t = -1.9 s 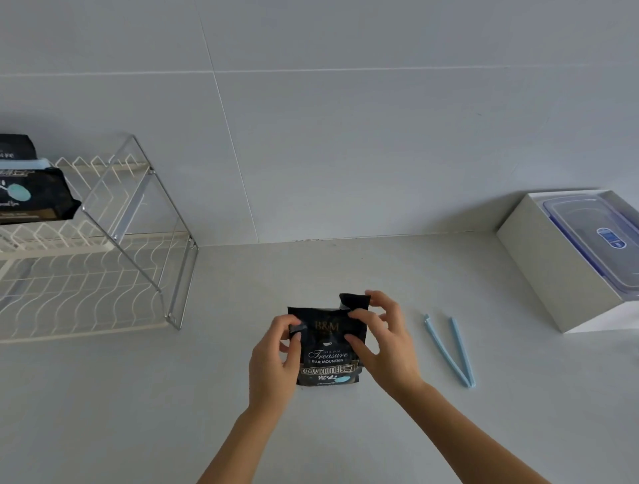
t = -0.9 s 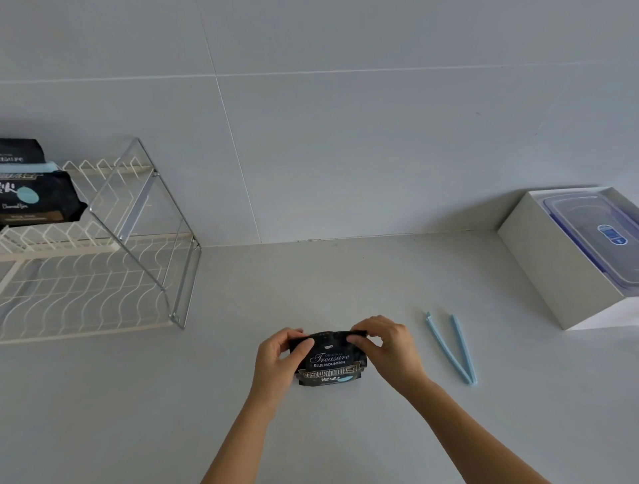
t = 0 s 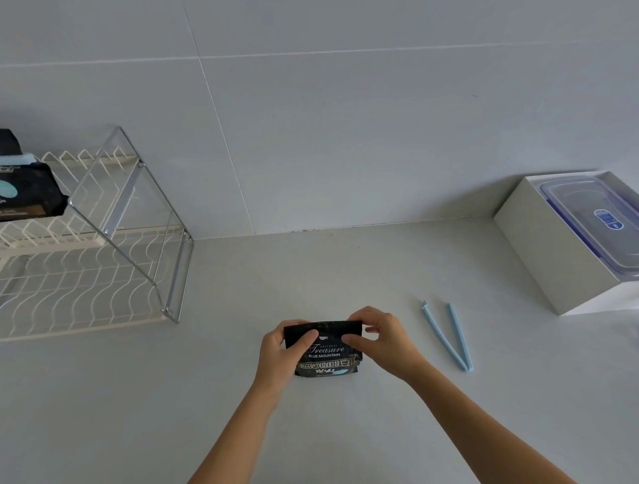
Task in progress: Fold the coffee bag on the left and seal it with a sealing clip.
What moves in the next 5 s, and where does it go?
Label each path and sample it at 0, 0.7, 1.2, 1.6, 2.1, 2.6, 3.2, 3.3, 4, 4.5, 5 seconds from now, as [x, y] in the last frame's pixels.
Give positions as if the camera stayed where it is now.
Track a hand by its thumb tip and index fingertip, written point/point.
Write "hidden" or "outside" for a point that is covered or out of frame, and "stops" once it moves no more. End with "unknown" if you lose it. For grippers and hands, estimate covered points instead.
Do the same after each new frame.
black coffee bag: [326, 349] [329, 346] [328, 346] [328, 346] [329, 347] [329, 349] [328, 351] [327, 350] [326, 351] [315, 357] [312, 356]
light blue sealing clip: [448, 337] [448, 337] [449, 334] [425, 314] [350, 318] [328, 323] [326, 323] [326, 322] [319, 324] [301, 329] [305, 328]
left hand: [315, 331]/[313, 325] [323, 329]/[318, 321] [320, 330]/[314, 321] [321, 330]/[314, 326] [321, 328]/[313, 323] [320, 334]/[316, 322] [318, 332]/[312, 320] [318, 332]/[312, 320] [318, 332]/[314, 322] [310, 337]/[311, 330] [289, 339]/[291, 319]
right hand: [345, 335]/[344, 330] [351, 325]/[347, 322] [450, 358]/[460, 341] [435, 341]/[435, 336] [376, 329]/[372, 325] [352, 325]/[347, 310] [348, 325]/[338, 303] [349, 325]/[338, 303] [328, 331]/[320, 313] [298, 331]/[297, 311] [295, 331]/[300, 322]

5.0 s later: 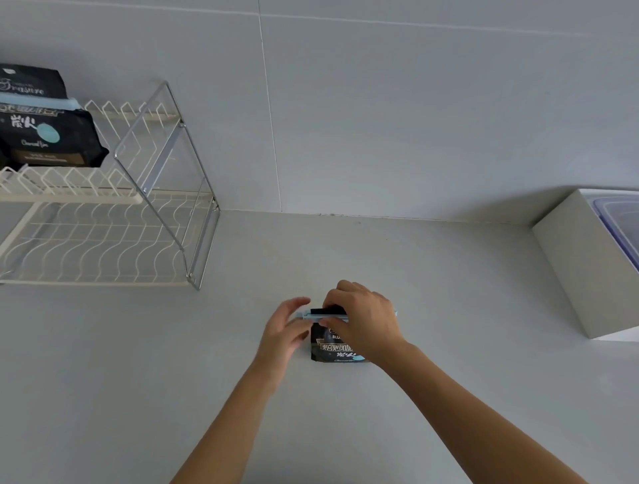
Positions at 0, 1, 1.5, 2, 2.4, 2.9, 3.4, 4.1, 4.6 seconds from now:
light blue sealing clip: [336, 316] [345, 322] [350, 322] [351, 319] [354, 321] [358, 322] [326, 322] [351, 320] [351, 324]
left hand: [313, 323]/[316, 303] [305, 313]/[311, 317] [307, 309]/[320, 318] [306, 312]/[313, 313] [311, 312]/[317, 313] [318, 311]/[326, 317] [318, 307]/[325, 314] [318, 306]/[333, 312] [314, 308]/[324, 304]
right hand: [320, 316]/[326, 308] [302, 323]/[314, 320] [305, 321]/[314, 320] [304, 317]/[316, 309] [306, 314]/[322, 319] [312, 317]/[329, 324] [317, 310]/[319, 309] [315, 316]/[321, 310] [317, 314]/[322, 324]

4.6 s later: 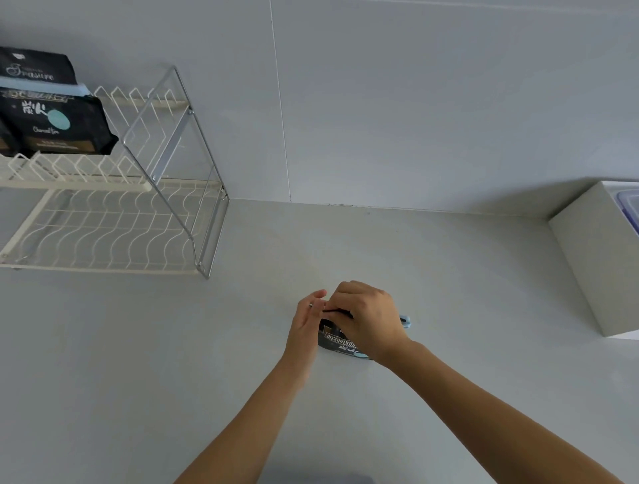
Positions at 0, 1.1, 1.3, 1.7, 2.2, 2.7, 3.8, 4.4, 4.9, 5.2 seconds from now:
black coffee bag: [342, 342] [361, 336] [359, 335] [364, 345] [363, 343] [369, 348] [362, 348] [359, 343] [357, 340] [344, 342]
light blue sealing clip: [359, 316] [368, 305] [362, 316] [370, 326] [371, 318] [379, 329] [363, 332] [362, 326] [357, 323] [343, 316]
left hand: [322, 299]/[332, 295] [393, 311]/[384, 303] [385, 305]/[380, 303] [388, 308]/[374, 308] [402, 307]/[376, 304] [406, 312]/[388, 311] [358, 340]/[355, 323] [363, 329]/[357, 315] [348, 338]/[327, 312] [340, 353]/[323, 325]
right hand: [326, 305]/[330, 315] [393, 309]/[388, 302] [394, 306]/[389, 302] [391, 302]/[391, 307] [394, 309]/[391, 308] [404, 301]/[388, 315] [372, 339]/[375, 319] [372, 322]/[373, 315] [365, 349]/[371, 326] [353, 342]/[356, 335]

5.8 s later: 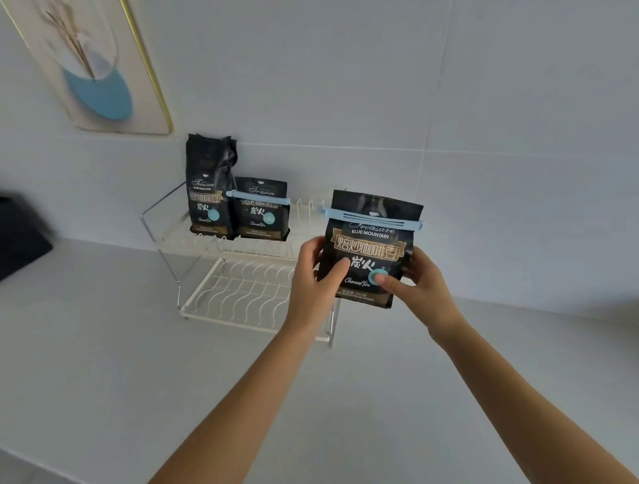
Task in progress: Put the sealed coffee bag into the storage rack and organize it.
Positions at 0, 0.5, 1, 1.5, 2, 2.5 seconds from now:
black coffee bag: [368, 248] [294, 189] [307, 212] [306, 211] [309, 201] [306, 200]
light blue sealing clip: [371, 220] [291, 168] [307, 198] [306, 192] [309, 183] [305, 182]
left hand: [349, 258]/[334, 238] [273, 205]/[268, 182] [292, 222]/[294, 216] [304, 230]/[294, 209] [317, 243]/[311, 214] [316, 235]/[297, 199]
right hand: [373, 275]/[386, 248] [301, 210]/[315, 187] [321, 219]/[328, 201] [320, 208]/[328, 196] [311, 225]/[308, 231] [306, 221]/[305, 203]

